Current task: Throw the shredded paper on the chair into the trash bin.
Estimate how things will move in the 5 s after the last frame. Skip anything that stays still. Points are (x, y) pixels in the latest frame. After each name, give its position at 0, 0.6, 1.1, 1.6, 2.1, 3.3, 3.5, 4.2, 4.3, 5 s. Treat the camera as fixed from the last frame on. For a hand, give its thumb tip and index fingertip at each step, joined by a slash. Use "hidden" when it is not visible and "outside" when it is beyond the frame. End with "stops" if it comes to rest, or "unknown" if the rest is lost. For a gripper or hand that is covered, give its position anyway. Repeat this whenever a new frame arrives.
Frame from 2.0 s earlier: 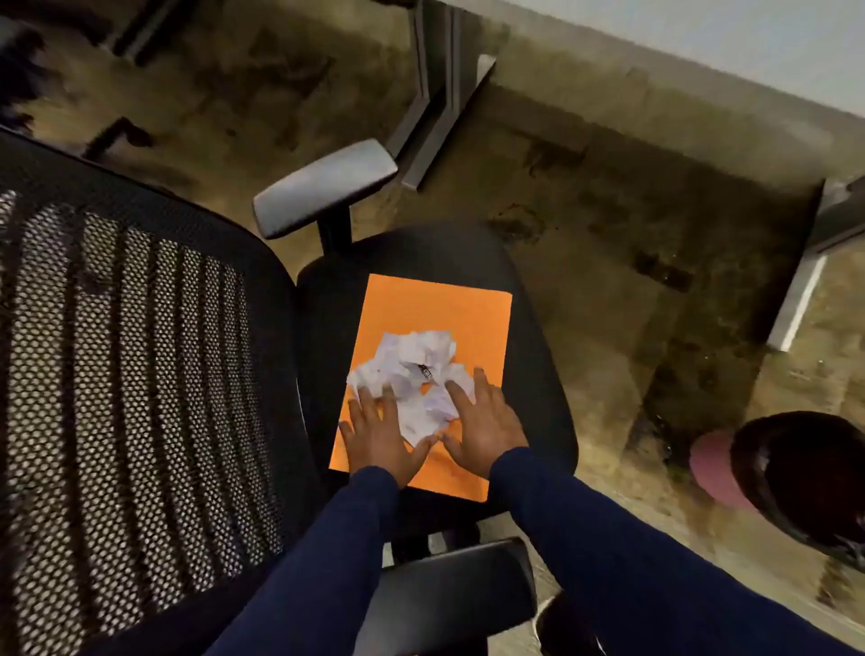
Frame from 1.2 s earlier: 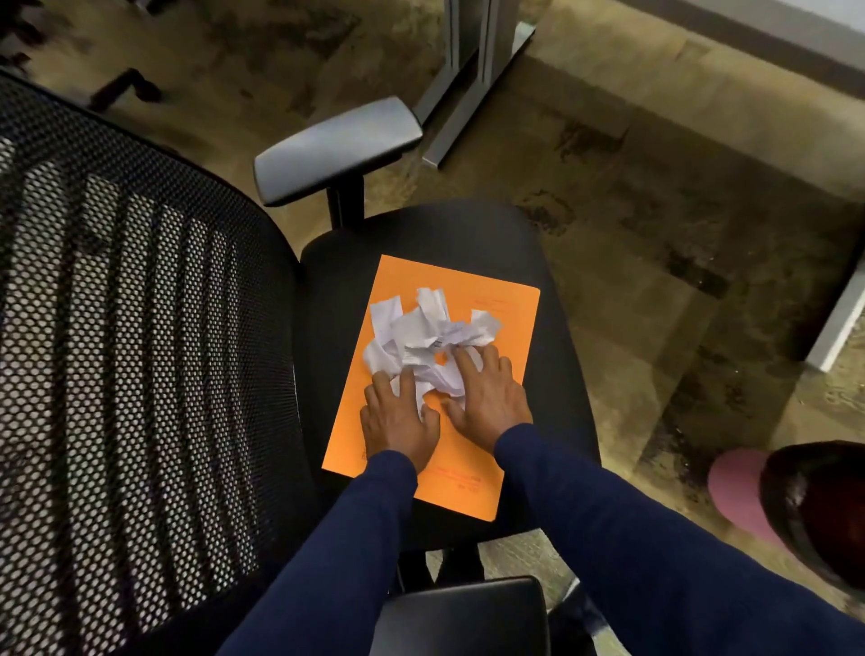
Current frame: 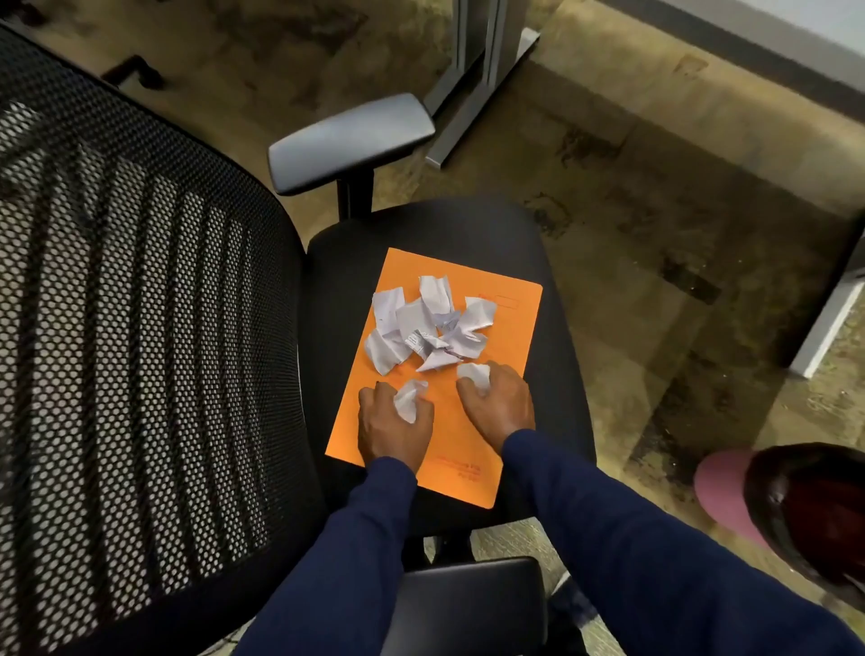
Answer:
white paper scrap: (408, 399) (498, 364) (772, 408) outside (859, 495) hidden hidden hidden hidden hidden
white paper scrap: (473, 376) (560, 372) (795, 419) outside outside hidden hidden hidden hidden hidden
bunch of white paper scraps: hidden hidden hidden hidden hidden hidden hidden (478, 319) (478, 319) (463, 343)
left hand: (420, 397)/(401, 403) (510, 341)/(503, 356) (771, 366)/(755, 406) outside (856, 500)/(835, 489) (855, 418)/(846, 423) (790, 378)/(787, 382) (467, 340)/(455, 327) (453, 346)/(428, 324) (449, 371)/(440, 352)
right hand: (464, 375)/(472, 378) (559, 343)/(556, 374) (833, 388)/(794, 409) outside outside outside (821, 399)/(822, 409) (513, 334)/(531, 312) (484, 343)/(504, 301) (471, 347)/(479, 331)

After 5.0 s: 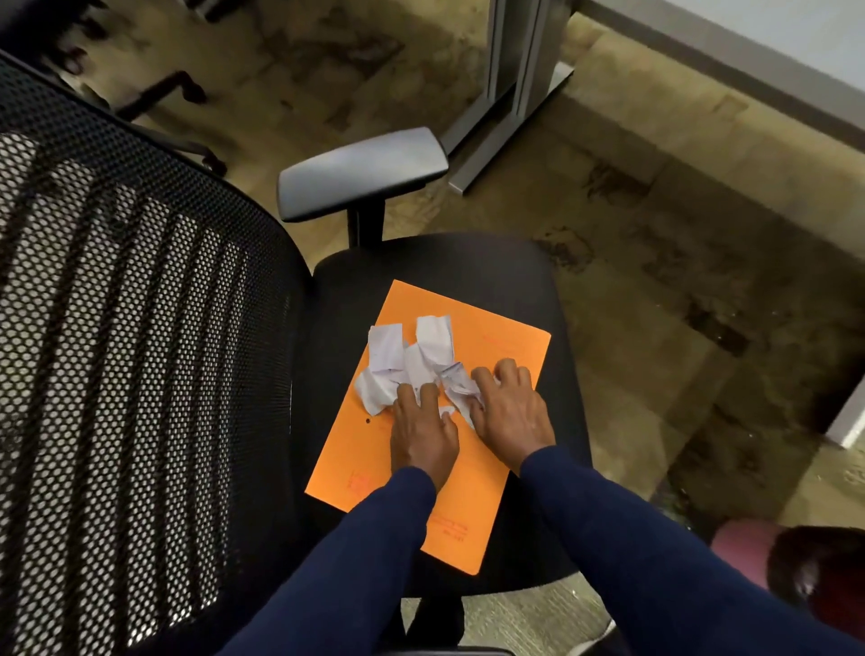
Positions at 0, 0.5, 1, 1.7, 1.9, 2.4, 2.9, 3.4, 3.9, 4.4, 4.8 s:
bunch of white paper scraps: (462, 388) (464, 384) (449, 380) (563, 417) (655, 442) outside outside outside outside hidden hidden
white paper scrap: hidden hidden hidden (525, 423) (615, 432) outside outside outside hidden hidden hidden
left hand: (444, 417)/(436, 395) (435, 434)/(446, 414) (416, 436)/(427, 422) (514, 432)/(530, 419) (608, 436)/(624, 434) outside outside outside outside (864, 521)/outside (678, 406)/(674, 400)
right hand: (470, 394)/(480, 376) (477, 393)/(481, 387) (452, 385)/(450, 378) (570, 417)/(576, 419) (661, 442)/(672, 445) outside outside outside outside outside (697, 403)/(716, 397)

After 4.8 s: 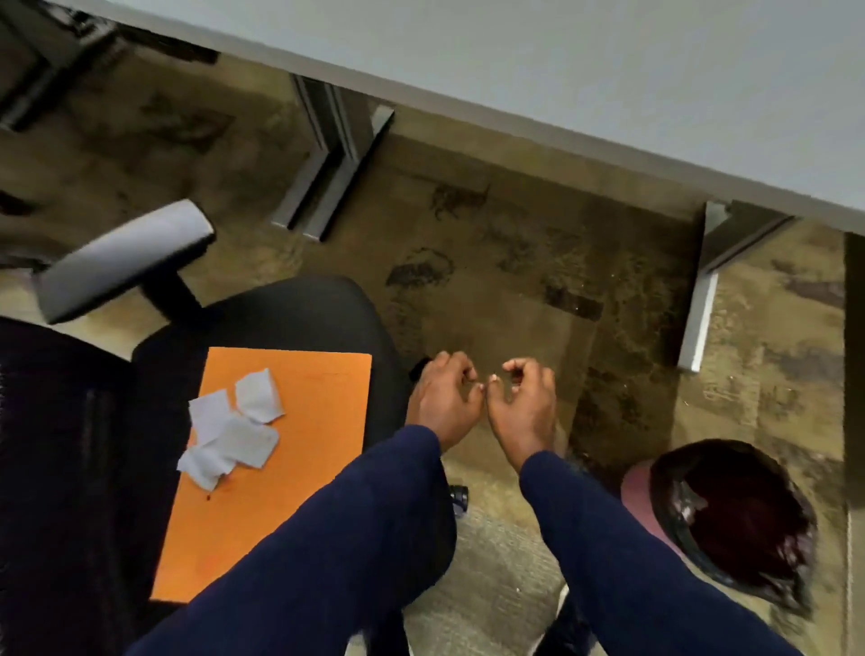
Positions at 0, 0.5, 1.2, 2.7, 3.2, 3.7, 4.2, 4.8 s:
white paper scrap: (258, 395) (258, 395) (266, 388) (335, 429) (547, 421) (774, 502) (757, 515) hidden
white paper scrap: (204, 465) (204, 465) hidden (289, 469) (481, 472) (626, 475) (741, 476) hidden
left hand: (477, 388)/(471, 383) (281, 413)/(266, 397) (250, 439)/(209, 450) (297, 444)/(303, 466) (531, 410)/(547, 426) (778, 460)/(766, 480) (759, 471)/(733, 477) (757, 462)/(747, 476)
right hand: (493, 380)/(504, 370) (303, 389)/(316, 363) (247, 406)/(250, 384) (348, 404)/(334, 411) (565, 412)/(563, 415) (814, 502)/(809, 500) (784, 531)/(778, 518) (808, 525)/(796, 517)

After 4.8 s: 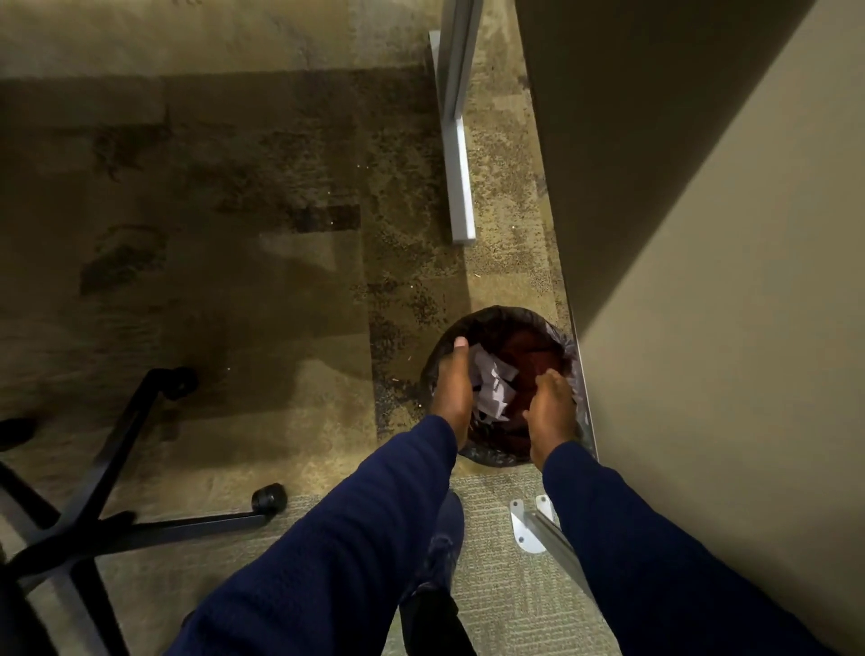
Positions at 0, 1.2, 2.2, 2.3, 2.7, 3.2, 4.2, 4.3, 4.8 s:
white paper scrap: outside outside outside outside outside (56, 461) (485, 401) (511, 397) hidden
white paper scrap: outside outside outside outside outside outside (469, 359) (480, 360) hidden
left hand: (463, 339)/(477, 352) outside outside outside outside outside/(6, 483) (477, 360)/(469, 368) (482, 368)/(474, 356) (478, 374)/(464, 346)
right hand: (540, 377)/(544, 366) outside outside outside outside (52, 436)/(33, 451) (526, 353)/(520, 372) (529, 354)/(523, 369) (521, 354)/(529, 353)

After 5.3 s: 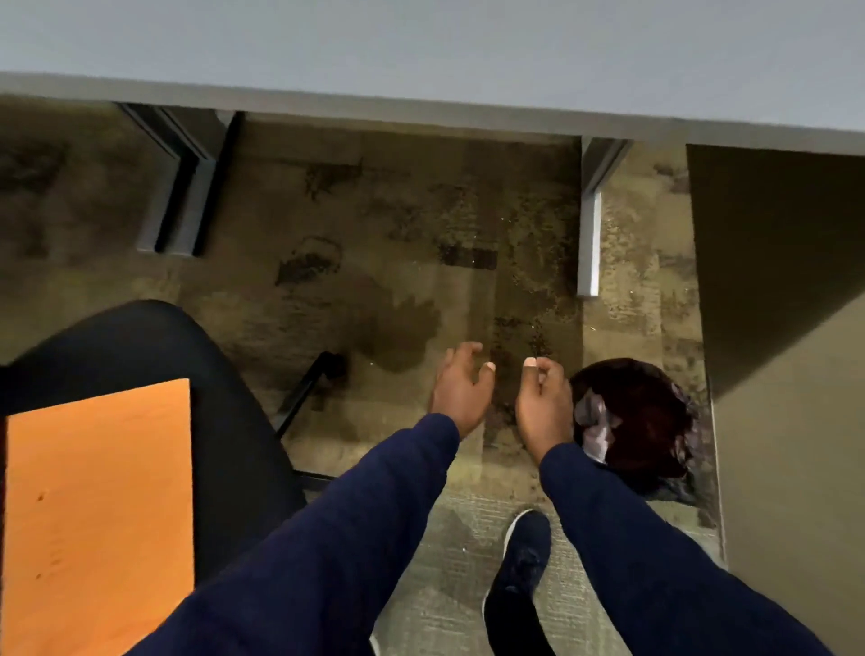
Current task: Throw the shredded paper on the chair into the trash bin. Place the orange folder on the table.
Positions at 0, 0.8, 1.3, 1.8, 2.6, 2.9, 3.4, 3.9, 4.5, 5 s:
orange folder: (97, 525) (97, 525) (121, 515) (119, 430) (431, 156) (520, 30) outside outside outside outside
left hand: (488, 365)/(482, 350) (41, 524)/outside (3, 549)/(9, 533) outside (159, 161)/(172, 125) (207, 14)/outside outside outside outside outside
right hand: (533, 361)/(536, 361) (141, 473)/(196, 439) (172, 454)/(208, 437) (194, 396)/(220, 388) (589, 84)/(572, 107) outside outside outside outside outside

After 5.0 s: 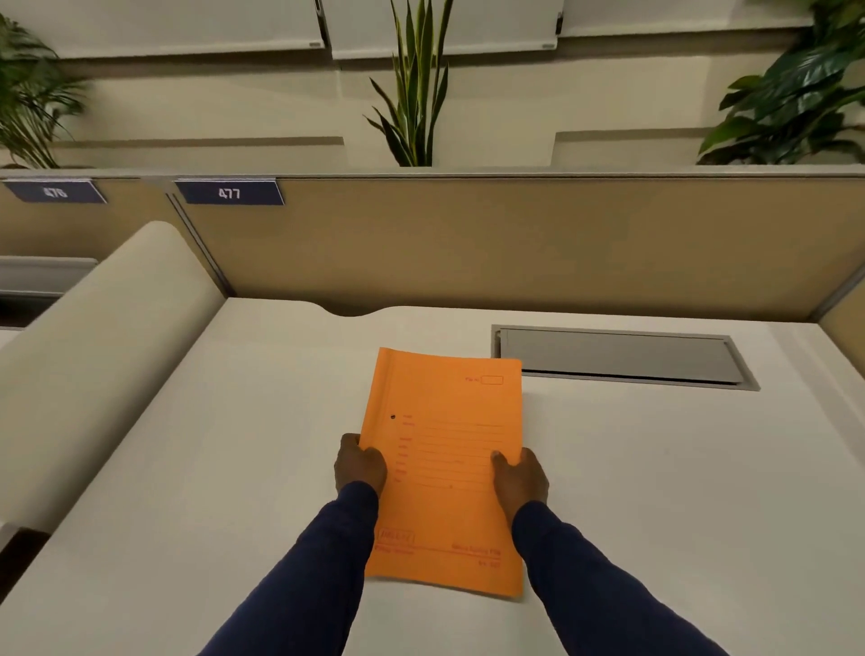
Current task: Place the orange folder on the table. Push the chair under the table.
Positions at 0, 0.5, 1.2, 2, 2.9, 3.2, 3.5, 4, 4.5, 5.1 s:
orange folder: (446, 468) (425, 442) (425, 410) stops
left hand: (363, 458)/(367, 447) (398, 443)/(372, 408) (402, 413)/(376, 381) (434, 499)/(394, 456) outside outside outside outside unknown
right hand: (499, 450)/(499, 460) (444, 450)/(474, 417) (438, 422)/(466, 389) (480, 512)/(510, 464) outside outside outside outside unknown

